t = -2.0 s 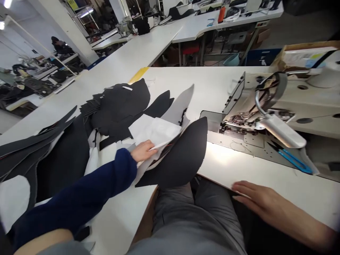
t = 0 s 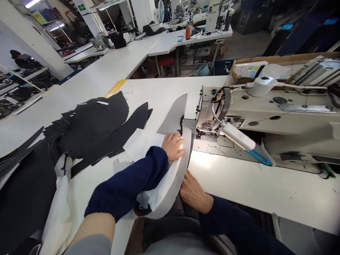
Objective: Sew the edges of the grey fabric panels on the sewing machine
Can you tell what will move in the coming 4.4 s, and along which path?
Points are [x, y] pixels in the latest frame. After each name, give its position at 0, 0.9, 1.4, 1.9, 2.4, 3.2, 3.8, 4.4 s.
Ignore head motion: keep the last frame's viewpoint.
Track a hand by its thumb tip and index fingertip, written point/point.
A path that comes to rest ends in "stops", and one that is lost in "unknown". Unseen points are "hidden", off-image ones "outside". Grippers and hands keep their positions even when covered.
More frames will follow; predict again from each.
grey and white fabric panel assembly: [165, 170] [173, 171] [177, 171] [177, 171] [177, 166] [176, 144] [176, 135] [175, 133]
left hand: [184, 148]/[184, 140] [191, 149]/[192, 139] [196, 147]/[196, 138] [196, 148]/[196, 140] [197, 144]/[196, 137] [194, 160]/[196, 151] [196, 147]/[198, 142] [194, 151]/[197, 146]
right hand: [177, 184]/[177, 185] [181, 181]/[174, 177] [186, 180]/[177, 175] [176, 199]/[170, 195] [179, 199]/[172, 196] [178, 193]/[176, 187] [173, 188]/[169, 177] [167, 191]/[173, 174]

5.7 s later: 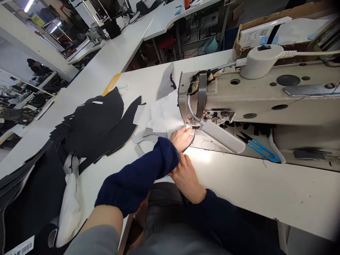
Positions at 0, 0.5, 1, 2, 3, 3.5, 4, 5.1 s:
grey and white fabric panel assembly: [165, 119] [164, 117] [163, 115] [159, 116] [160, 117] [160, 115] stops
dark grey curved fabric panel: hidden hidden hidden [178, 162] [175, 157] [177, 154] [177, 153] [179, 151]
left hand: [191, 135]/[191, 135] [188, 138]/[191, 134] [187, 136]/[189, 136] [180, 145]/[190, 141] [185, 139]/[190, 138] [183, 139]/[190, 139] [185, 137]/[190, 138] [187, 137]/[190, 137]
right hand: [168, 172]/[174, 164] [168, 170]/[173, 156] [167, 169]/[173, 154] [180, 164]/[184, 150] [177, 165]/[178, 153] [179, 161]/[180, 150] [179, 159]/[181, 148] [181, 156]/[181, 148]

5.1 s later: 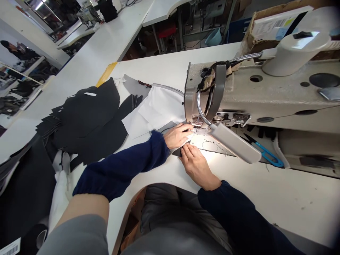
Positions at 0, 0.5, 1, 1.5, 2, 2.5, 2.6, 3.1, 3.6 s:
grey and white fabric panel assembly: [159, 110] [160, 107] [159, 106] [159, 104] [157, 107] [154, 108] [152, 111] [150, 118] [144, 125]
dark grey curved fabric panel: [178, 151] [180, 144] [181, 142] [182, 141] [183, 139] [183, 142] [182, 145] [172, 160] [160, 169]
left hand: [188, 136]/[191, 137] [183, 133]/[190, 135] [183, 131]/[192, 131] [182, 130]/[192, 129] [185, 129]/[194, 127] [185, 132]/[192, 129] [182, 137]/[188, 135] [171, 146]/[180, 146] [160, 148]/[169, 152]
right hand: [181, 156]/[181, 148] [184, 155]/[181, 146] [182, 153]/[181, 144] [182, 150]/[182, 143] [184, 152]/[180, 144] [180, 160]/[178, 150] [180, 166]/[176, 158] [217, 145]/[218, 146] [215, 227]/[207, 219]

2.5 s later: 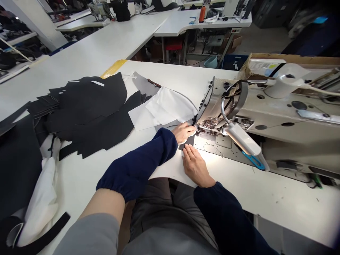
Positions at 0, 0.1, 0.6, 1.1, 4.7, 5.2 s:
grey and white fabric panel assembly: [166, 108] [164, 110] [160, 117] [157, 122] hidden hidden
dark grey curved fabric panel: [187, 142] [186, 145] [175, 158] [166, 164] hidden hidden
grey and white fabric panel assembly: hidden hidden hidden hidden [58, 119] [76, 114]
left hand: [189, 134]/[195, 133] [186, 138]/[191, 138] [176, 145]/[184, 146] [169, 145]/[176, 149] [4, 126]/[13, 127] [48, 122]/[53, 119]
right hand: [184, 158]/[182, 149] [184, 162]/[181, 156] [216, 148]/[216, 150] [214, 217]/[205, 211] unknown

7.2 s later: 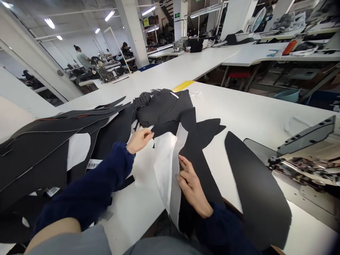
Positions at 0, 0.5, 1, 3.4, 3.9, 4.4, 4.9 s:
grey and white fabric panel assembly: [171, 166] [180, 166] [189, 165] [224, 192] [222, 192] [233, 187] [233, 169]
dark grey curved fabric panel: [256, 188] [255, 182] [230, 169] hidden hidden hidden hidden
right hand: [177, 175]/[180, 186] [243, 203]/[233, 185] [198, 192]/[203, 177] unknown

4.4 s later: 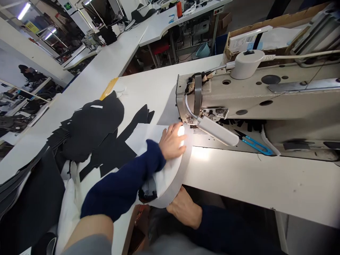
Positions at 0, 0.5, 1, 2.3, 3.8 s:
grey and white fabric panel assembly: [167, 163] [166, 145] [167, 137] [168, 128] [165, 116]
left hand: [185, 148]/[187, 139] [181, 167]/[187, 156] [185, 154]/[189, 147] [181, 152]/[187, 143] [190, 137]/[188, 136]

